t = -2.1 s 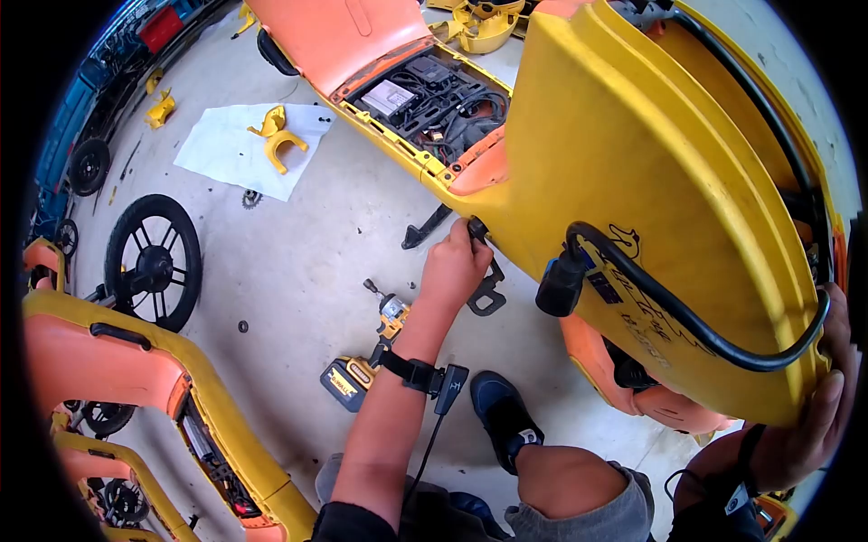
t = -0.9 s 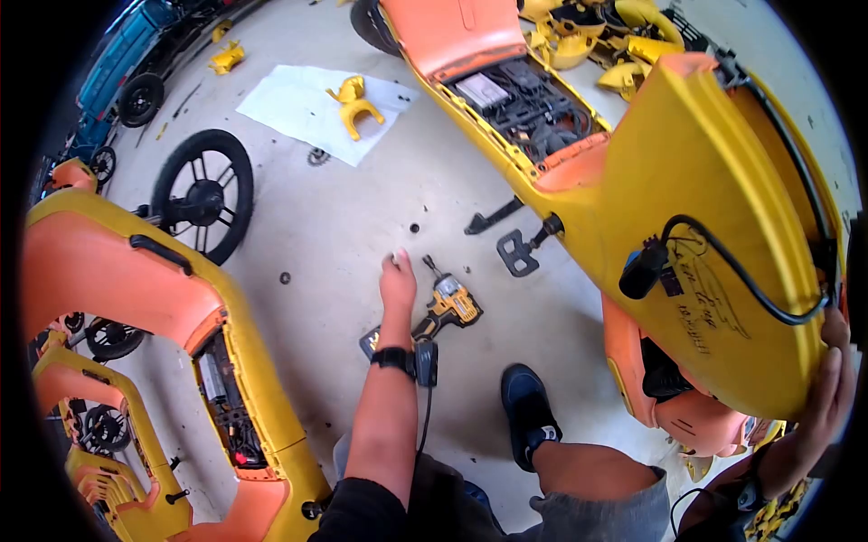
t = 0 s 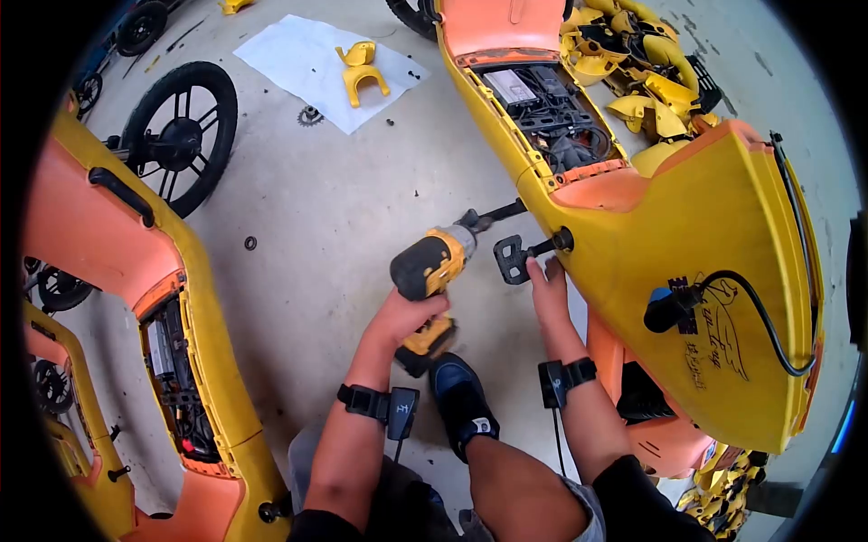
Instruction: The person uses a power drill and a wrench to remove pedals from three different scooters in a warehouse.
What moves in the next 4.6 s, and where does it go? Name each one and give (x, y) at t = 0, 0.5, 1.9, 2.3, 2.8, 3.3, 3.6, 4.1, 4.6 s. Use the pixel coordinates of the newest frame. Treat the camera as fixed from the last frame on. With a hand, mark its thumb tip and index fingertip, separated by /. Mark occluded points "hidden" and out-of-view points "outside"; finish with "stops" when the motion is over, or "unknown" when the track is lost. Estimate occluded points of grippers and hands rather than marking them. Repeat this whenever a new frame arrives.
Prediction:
yellow and black power drill: (431, 285) (481, 299) (481, 288) (483, 282) (477, 272) (484, 269) (469, 279) (416, 301) (370, 305)
black pedal with crank arm: (521, 255) (536, 271) (536, 287) (536, 290) (534, 293) (532, 295) (523, 297) (492, 321) (462, 292)
left hand: (447, 303)/(448, 281) (501, 318)/(512, 300) (496, 312)/(504, 294) (490, 311)/(499, 281) (481, 305)/(493, 274) (478, 305)/(494, 278) (463, 319)/(480, 290) (408, 334)/(429, 299) (377, 322)/(382, 297)
right hand: (529, 259)/(546, 251) (524, 263)/(519, 259) (540, 283)/(537, 271) (540, 287)/(538, 274) (541, 293)/(539, 279) (536, 293)/(535, 282) (527, 297)/(525, 287) (496, 319)/(488, 304) (479, 305)/(487, 283)

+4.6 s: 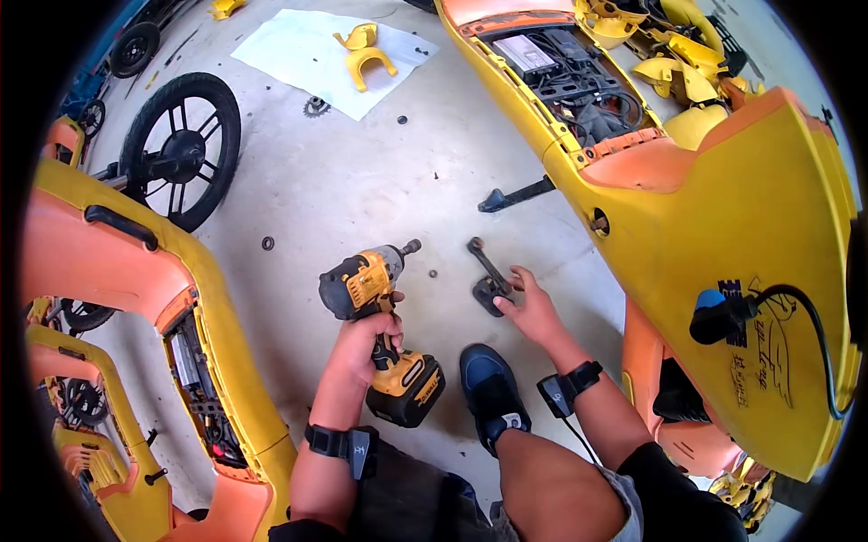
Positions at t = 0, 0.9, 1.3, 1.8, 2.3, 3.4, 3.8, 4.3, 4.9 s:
yellow and black power drill: (376, 318) outside outside hidden hidden (422, 532) (426, 519) (454, 489) outside
left hand: (394, 325)/(400, 296) outside/(409, 530) outside unknown
right hand: (509, 294)/(516, 270) (586, 475)/(581, 449) outside outside/(729, 539) unknown

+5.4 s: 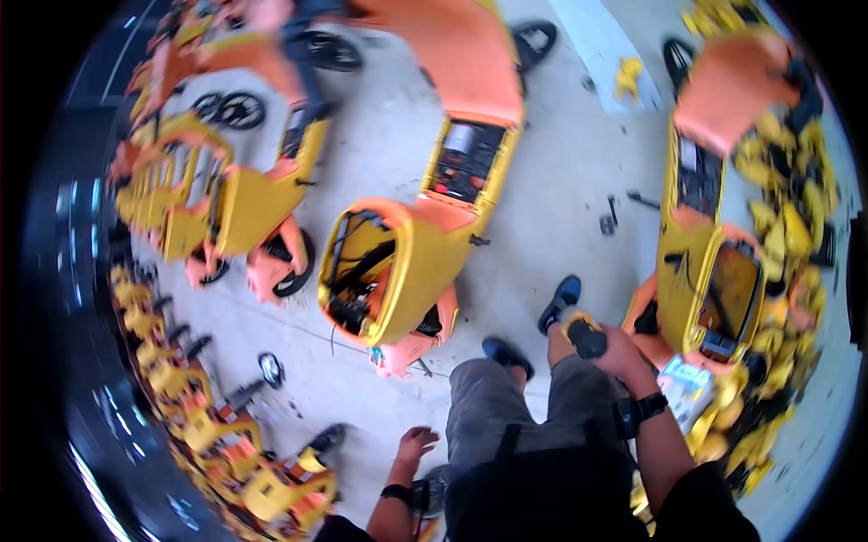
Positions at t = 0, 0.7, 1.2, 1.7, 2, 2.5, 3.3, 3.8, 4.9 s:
yellow and black power drill: (586, 339) (528, 455) (379, 431) (297, 413) (226, 372) (208, 297) (264, 242) (287, 221) (315, 194)
left hand: (425, 429)/(428, 424) (462, 533)/(465, 527) (359, 518)/(358, 509) (288, 481)/(287, 475) (200, 397)/(200, 386) (189, 314)/(213, 286) (265, 246)/(272, 239) (276, 235)/(288, 215) (305, 177)/(314, 179)
right hand: (584, 353)/(590, 330) (536, 470)/(538, 470) (389, 447)/(395, 441) (297, 422)/(302, 416) (226, 382)/(229, 370) (216, 316)/(226, 286) (307, 240)/(316, 218) (280, 223)/(290, 221) (310, 194)/(309, 195)

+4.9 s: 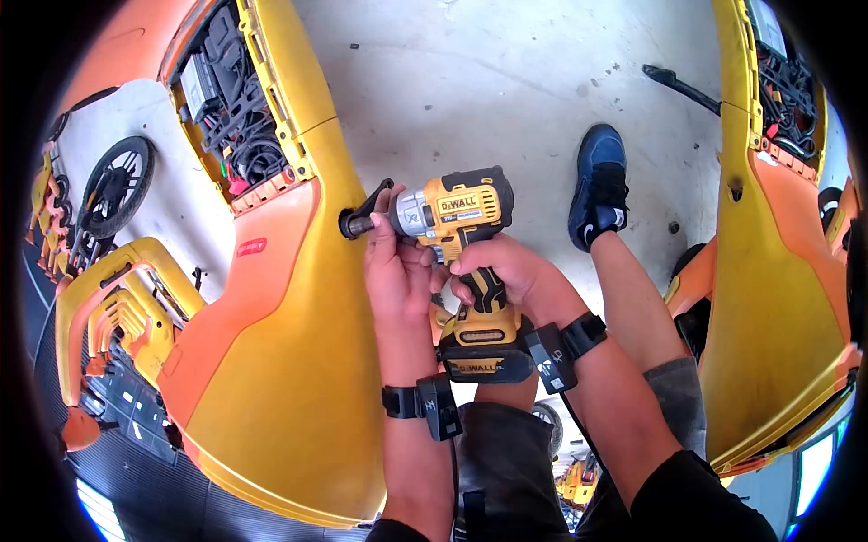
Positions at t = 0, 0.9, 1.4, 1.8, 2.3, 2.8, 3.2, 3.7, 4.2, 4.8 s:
yellow and black power drill: (464, 244) (460, 238) (459, 238) (457, 229) (461, 233) (463, 234) (494, 223) (527, 309) (575, 498) outside
black crank arm: (369, 206) (371, 206) (373, 217) (364, 225) (363, 224) (366, 221) (371, 226) (363, 207) stops
left hand: (370, 211)/(394, 186) (402, 187)/(393, 174) (394, 196)/(394, 194) (409, 200)/(401, 193) (415, 206)/(409, 201) (410, 213)/(401, 201) (389, 210)/(399, 202) (371, 245)/(403, 221) (481, 371)/(500, 367) (523, 509)/(513, 470)
right hand: (458, 259)/(441, 256) (456, 262)/(436, 259) (456, 263)/(434, 254) (457, 263)/(446, 258) (457, 267)/(441, 258) (460, 269)/(441, 258) (494, 258)/(459, 238) (526, 342)/(486, 306) (558, 517)/(554, 494) outside

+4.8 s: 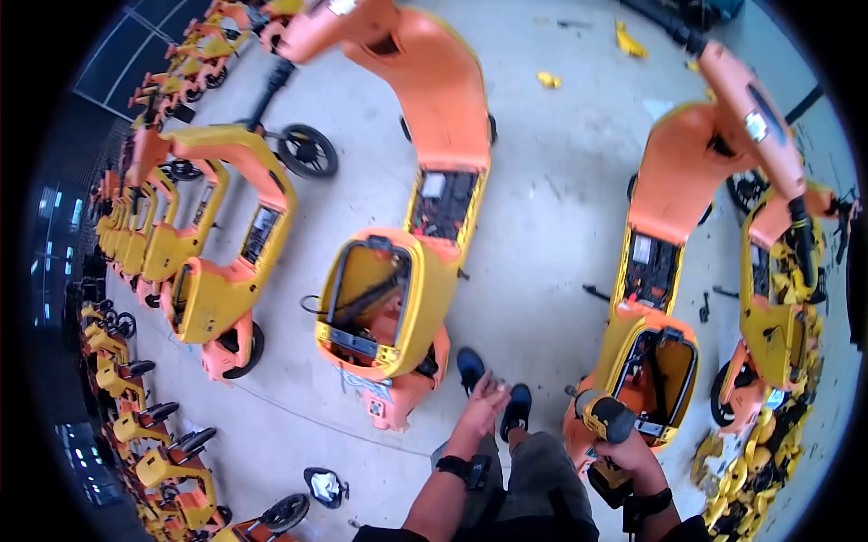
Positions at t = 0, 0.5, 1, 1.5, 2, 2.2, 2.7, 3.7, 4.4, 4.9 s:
yellow and black power drill: (605, 427) (576, 464) (430, 496) (223, 405) (168, 329) (182, 294) (203, 275) (223, 373) (189, 377) (177, 378)
left hand: (496, 384)/(489, 375) (339, 527)/(338, 520) outside (182, 423)/(189, 404) (172, 325)/(187, 317) (182, 295)/(188, 289) (190, 296)/(200, 268) (243, 497)/(246, 494) (161, 428)/(163, 422) unknown
right hand: (594, 447)/(591, 429) (577, 474)/(580, 479) (433, 509)/(439, 515) (216, 413)/(222, 387) (169, 349)/(170, 326) (172, 309)/(181, 286) (199, 279)/(209, 276) (222, 383)/(228, 381) (189, 388)/(193, 390) unknown

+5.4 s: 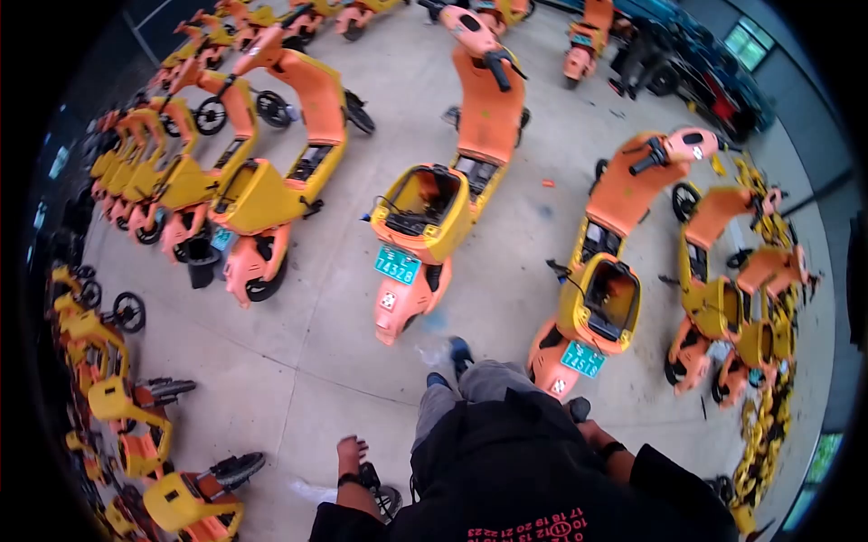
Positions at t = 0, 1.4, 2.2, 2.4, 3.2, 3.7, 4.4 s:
yellow and black power drill: (579, 412) (563, 313) (490, 291) (466, 260) (379, 258) (322, 242) (310, 182)
left hand: (358, 436)/(359, 435) (394, 354)/(396, 352) (320, 394)/(323, 393) (325, 414)/(329, 409) (248, 339)/(251, 338) (221, 310)/(227, 311) (250, 235)/(256, 238)
right hand: (566, 433)/(572, 431) (557, 319)/(559, 318) (486, 304)/(491, 308) (464, 270)/(470, 274) (367, 271)/(373, 271) (314, 251)/(320, 253) (303, 189)/(306, 189)

